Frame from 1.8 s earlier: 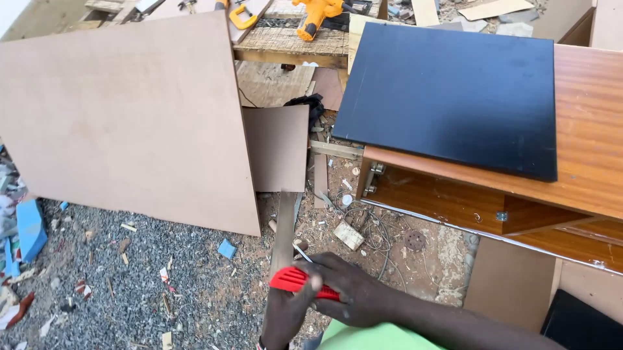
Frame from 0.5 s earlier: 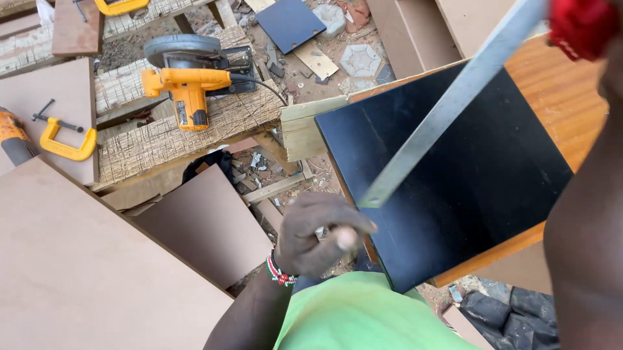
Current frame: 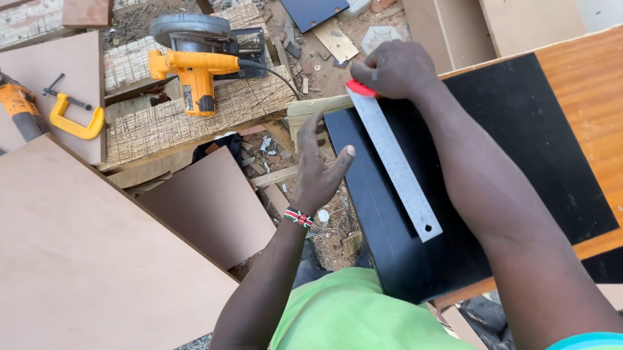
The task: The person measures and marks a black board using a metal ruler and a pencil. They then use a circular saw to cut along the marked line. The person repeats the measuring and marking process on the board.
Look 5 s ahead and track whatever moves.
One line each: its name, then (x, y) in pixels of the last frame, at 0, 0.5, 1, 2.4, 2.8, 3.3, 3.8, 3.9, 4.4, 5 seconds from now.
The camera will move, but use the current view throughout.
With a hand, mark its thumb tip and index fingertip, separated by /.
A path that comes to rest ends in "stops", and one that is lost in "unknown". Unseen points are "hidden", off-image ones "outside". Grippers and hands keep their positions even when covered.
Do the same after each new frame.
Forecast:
metal try square with red handle: (389, 151) (379, 158) (371, 156) stops
left hand: (351, 146)/(321, 109) (362, 122)/(339, 91) (357, 122)/(330, 85) (383, 164)/(333, 141) (386, 179)/(361, 160) (387, 181)/(352, 163) (386, 181)/(356, 169) (385, 181)/(346, 168) (386, 181)/(360, 174) (384, 181)/(357, 162)
right hand: (356, 61)/(389, 72) (351, 72)/(375, 88) (345, 72)/(365, 86) (360, 77)/(367, 79) (361, 77)/(364, 79) (362, 78)/(364, 69) (361, 79)/(365, 72) (361, 79)/(366, 72) (362, 79)/(366, 76) (365, 82)/(377, 77)

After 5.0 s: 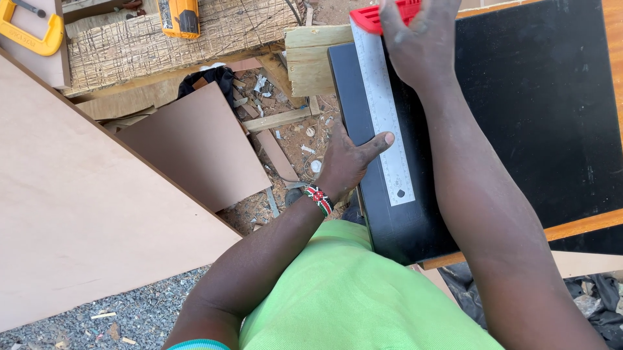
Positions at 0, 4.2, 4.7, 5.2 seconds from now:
left hand: (391, 137)/(361, 112) (309, 162)/(321, 172) (231, 123)/(266, 122) (233, 209)/(230, 211)

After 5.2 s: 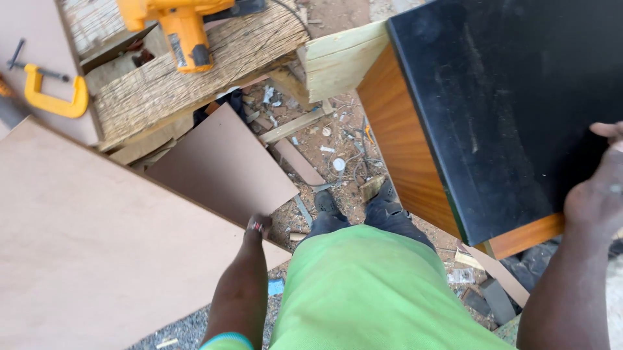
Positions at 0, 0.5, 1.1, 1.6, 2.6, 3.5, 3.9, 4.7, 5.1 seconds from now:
silver pen: hidden outside outside outside outside outside outside (492, 282) (473, 290)
left hand: (271, 223)/(269, 225) (301, 208)/(303, 209) (471, 139)/(467, 97) (513, 282)/(496, 256) (509, 252)/(462, 217) (456, 258)/(445, 250) (573, 303)/(562, 259) (502, 284)/(495, 283) (466, 297)/(460, 304)

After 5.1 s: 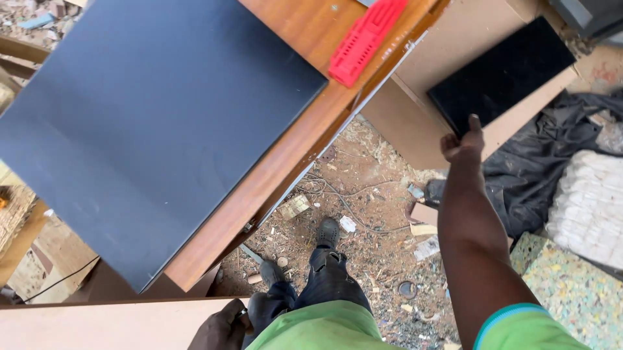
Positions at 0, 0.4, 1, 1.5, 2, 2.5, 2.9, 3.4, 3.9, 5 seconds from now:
silver pen: (232, 313) (190, 337) outside outside (40, 215) (1, 194) outside (37, 183) outside outside
narrow black panel: (501, 78) (563, 56) (295, 101) (207, 134) (203, 130) (194, 133) (194, 133) (196, 132) (205, 130) (193, 130)
left hand: (248, 317)/(244, 327) (198, 333)/(209, 331) outside/(48, 275) outside (47, 212)/(18, 186) (9, 190)/outside outside (35, 178)/outside outside outside/(1, 118)
right hand: (474, 113)/(459, 131) (531, 138)/(522, 130) (304, 276)/(287, 268) (208, 218)/(221, 224) (124, 232)/(159, 185) (133, 219)/(172, 183) (131, 216)/(166, 186) (138, 217)/(160, 189) (136, 218)/(152, 190) (141, 212)/(163, 183)

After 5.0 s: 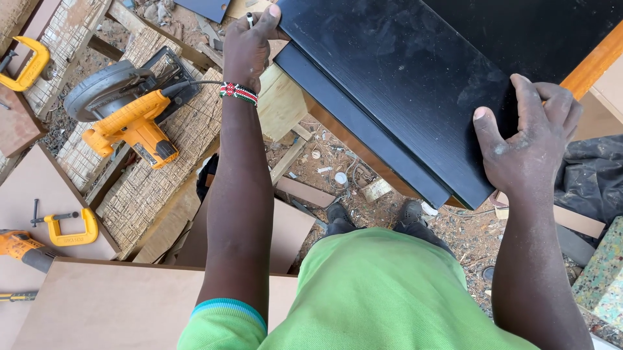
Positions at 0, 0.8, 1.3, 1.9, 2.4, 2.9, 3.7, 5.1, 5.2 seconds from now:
silver pen: (250, 19) (253, 23) hidden hidden (425, 123) (358, 53) (260, 26) (246, 22) (245, 23)
narrow black panel: (394, 73) (394, 74) (456, 49) outside outside outside (407, 75) (393, 76) (396, 76)
left hand: (276, 8)/(287, 34) (277, 10)/(278, 43) outside (512, 12)/outside (435, 87)/(467, 78) (370, 39)/(395, 28) (276, 19)/(279, 10) (271, 16)/(278, 2) (273, 14)/(276, 2)
right hand: (479, 111)/(513, 79) (478, 112)/(511, 80) (541, 89)/(542, 73) (610, 171)/(554, 154) outside/(585, 166) outside/(594, 108) (470, 32)/(464, 23) (518, 115)/(516, 94) (522, 116)/(518, 94)

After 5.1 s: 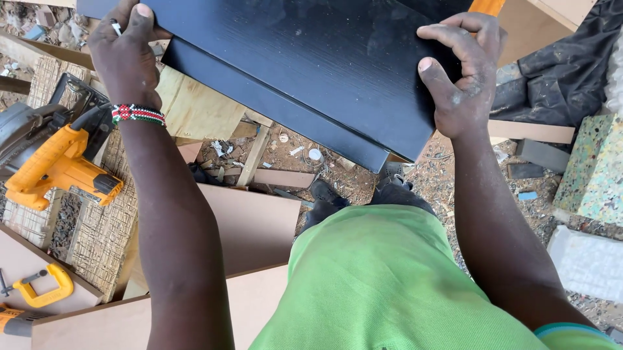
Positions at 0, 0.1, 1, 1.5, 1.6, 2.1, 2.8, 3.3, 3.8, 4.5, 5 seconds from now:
silver pen: (117, 28) (117, 29) (115, 29) (120, 31) (120, 30) (123, 25) (119, 28) (119, 30) (102, 21) (320, 92) (332, 108)
narrow black panel: (292, 47) (295, 46) (307, 46) (306, 52) (304, 52) (304, 49) (302, 50) (302, 50) (304, 48) (312, 43) (310, 44)
left hand: (143, 13)/outside (145, 10)/outside (146, 11)/outside (149, 10)/(158, 8) (145, 7)/(159, 12) (146, 3)/(160, 1) (148, 12)/outside (147, 11)/(157, 0) (105, 3)/(125, 10) (330, 78)/(339, 42) (329, 90)/(345, 59)
right hand: (423, 57)/(420, 33) (425, 58)/(421, 32) (430, 58)/(424, 30) (424, 60)/(423, 34) (424, 61)/(423, 34) (425, 61)/(424, 33) (426, 60)/(423, 34) (424, 61)/(423, 34) (427, 67)/(426, 37) stops

